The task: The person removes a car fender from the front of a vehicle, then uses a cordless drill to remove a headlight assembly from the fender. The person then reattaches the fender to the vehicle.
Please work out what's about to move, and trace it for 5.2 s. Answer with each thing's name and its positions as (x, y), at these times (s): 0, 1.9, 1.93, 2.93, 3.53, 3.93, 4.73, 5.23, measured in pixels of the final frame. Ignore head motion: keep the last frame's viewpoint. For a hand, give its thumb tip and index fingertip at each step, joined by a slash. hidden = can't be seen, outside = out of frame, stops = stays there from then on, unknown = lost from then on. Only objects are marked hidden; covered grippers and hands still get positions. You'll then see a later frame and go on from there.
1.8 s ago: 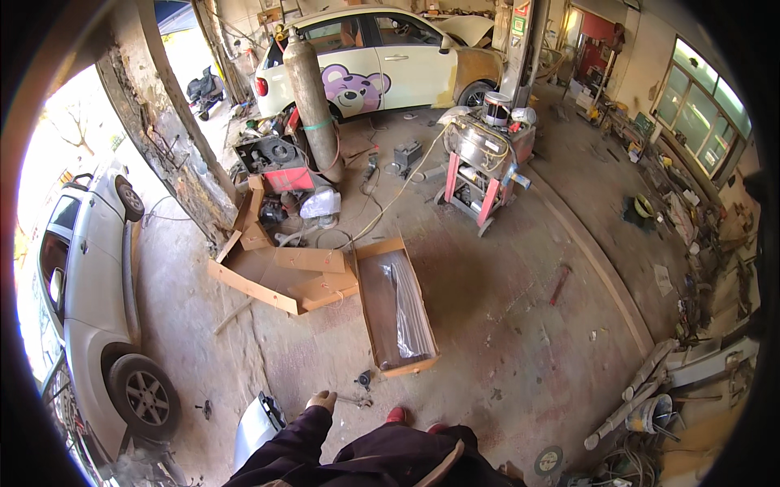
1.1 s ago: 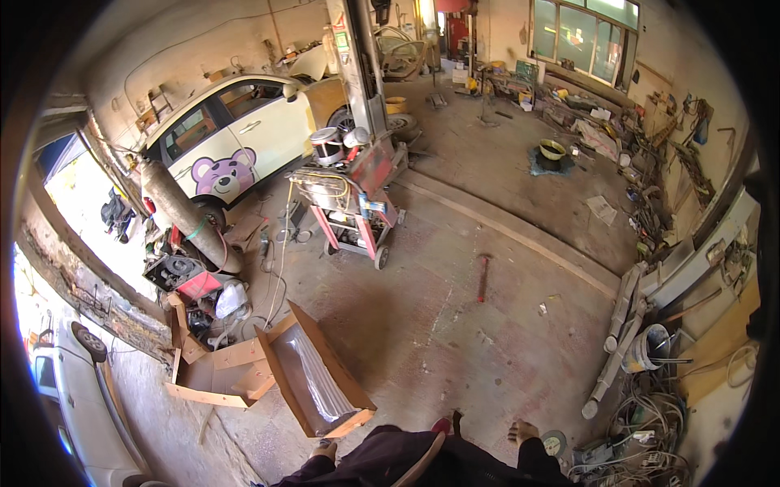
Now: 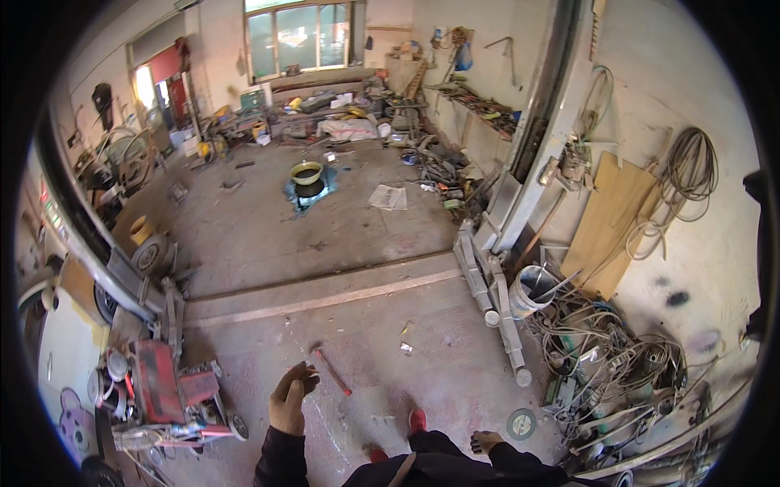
left hand: (297, 380)/(304, 366) (323, 113)/(340, 117) (324, 111)/(339, 116) (265, 188)/(266, 199) (261, 200)/(262, 207) (257, 210)/(257, 218) (222, 175)/(222, 182) (227, 165)/(228, 173)
right hand: (472, 434)/(472, 439) (431, 277)/(437, 285) (430, 273)/(436, 280) (378, 219)/(382, 219) (372, 190)/(373, 193) (337, 177)/(339, 179) (292, 145)/(292, 146) (270, 135)/(271, 135)

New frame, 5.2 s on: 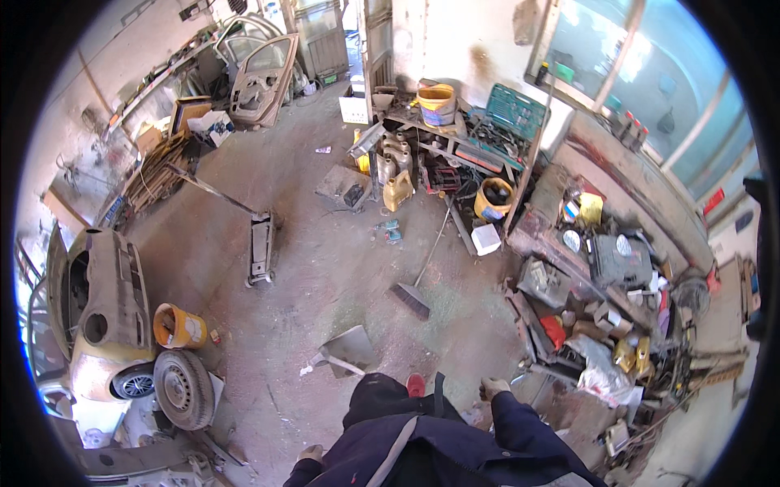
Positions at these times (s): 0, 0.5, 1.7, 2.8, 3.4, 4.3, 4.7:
teal cordless drill: (391, 230) (391, 230) (390, 235) (340, 277) (352, 460) outside hidden
left hand: (319, 442)/(317, 443) (314, 354)/(314, 361) (448, 374)/(452, 381) (329, 350)/(310, 330) (341, 486)/(332, 486) outside unknown
right hand: (479, 378)/(480, 383) (468, 291)/(470, 292) (394, 240)/(397, 236) (352, 270)/(349, 261) (371, 445)/(364, 458) outside outside

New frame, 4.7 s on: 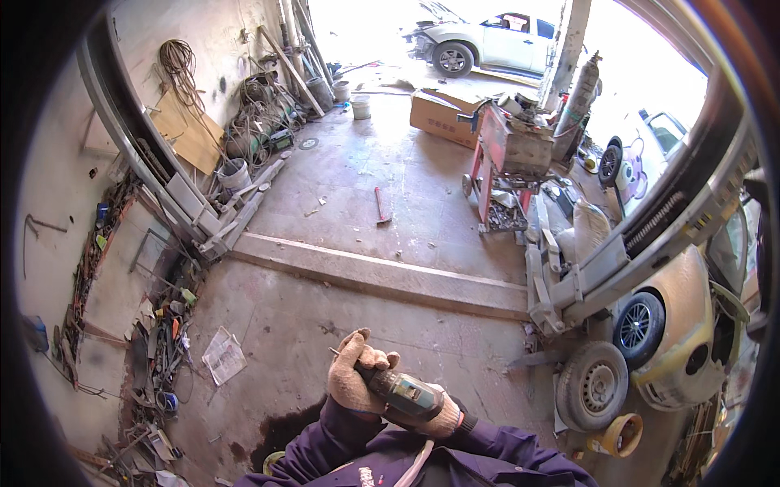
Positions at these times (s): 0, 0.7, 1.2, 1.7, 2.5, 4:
teal cordless drill: (405, 394) (375, 180) (356, 112) (357, 87) (373, 57) (415, 50)
left hand: (355, 337)/(363, 334) (337, 157)/(342, 153) (336, 98)/(338, 95) (339, 76)/(341, 76) (363, 51)/(365, 51) (382, 53)/(385, 56)
right hand: (387, 415)/(381, 390) (371, 200)/(361, 192) (354, 126)/(350, 121) (357, 95)/(352, 94) (370, 61)/(369, 61) (409, 50)/(410, 52)

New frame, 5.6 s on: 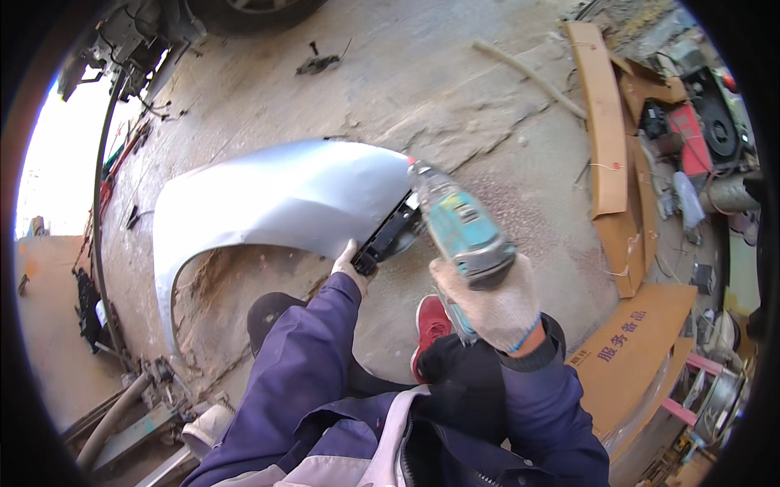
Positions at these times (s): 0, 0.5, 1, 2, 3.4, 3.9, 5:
teal cordless drill: (463, 234) (401, 273) (412, 270) (405, 262) (391, 267) (401, 254) (398, 263)
left hand: (351, 239)/(359, 246) (362, 227)/(372, 233) (369, 227)/(376, 231) stops
right hand: (434, 278)/(437, 258) (407, 294)/(419, 281) (412, 291)/(421, 281) (406, 283)/(414, 284) (394, 285)/(402, 284) (398, 278)/(407, 283) (403, 281)/(413, 276)

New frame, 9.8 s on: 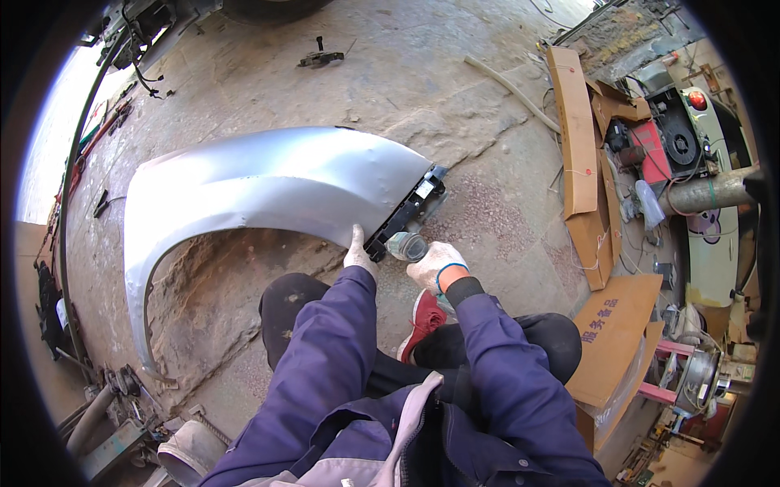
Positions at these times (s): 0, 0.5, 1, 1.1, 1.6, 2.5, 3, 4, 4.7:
teal cordless drill: (408, 247) (397, 261) (399, 257) (401, 255) (403, 251) (465, 225) (448, 234) (435, 246) (437, 240)
silver car fender with black bracket: (266, 179) (263, 180) (262, 180) (262, 180) (262, 180) (278, 182) (282, 176) stops
left hand: (356, 224)/(367, 232) (356, 225)/(367, 228) (353, 226)/(366, 231) (353, 226)/(366, 231) (356, 225)/(367, 231) (371, 227)/(383, 239) (393, 242)/(379, 244) (390, 255)/(368, 248) (385, 262)/(368, 255)
right hand: (416, 265)/(423, 265) (408, 273)/(415, 269) (409, 272)/(415, 268) (410, 271)/(415, 268) (413, 266)/(420, 264) (448, 235)/(454, 238) (433, 241)/(440, 247) (425, 252)/(430, 256) (433, 244)/(438, 248)

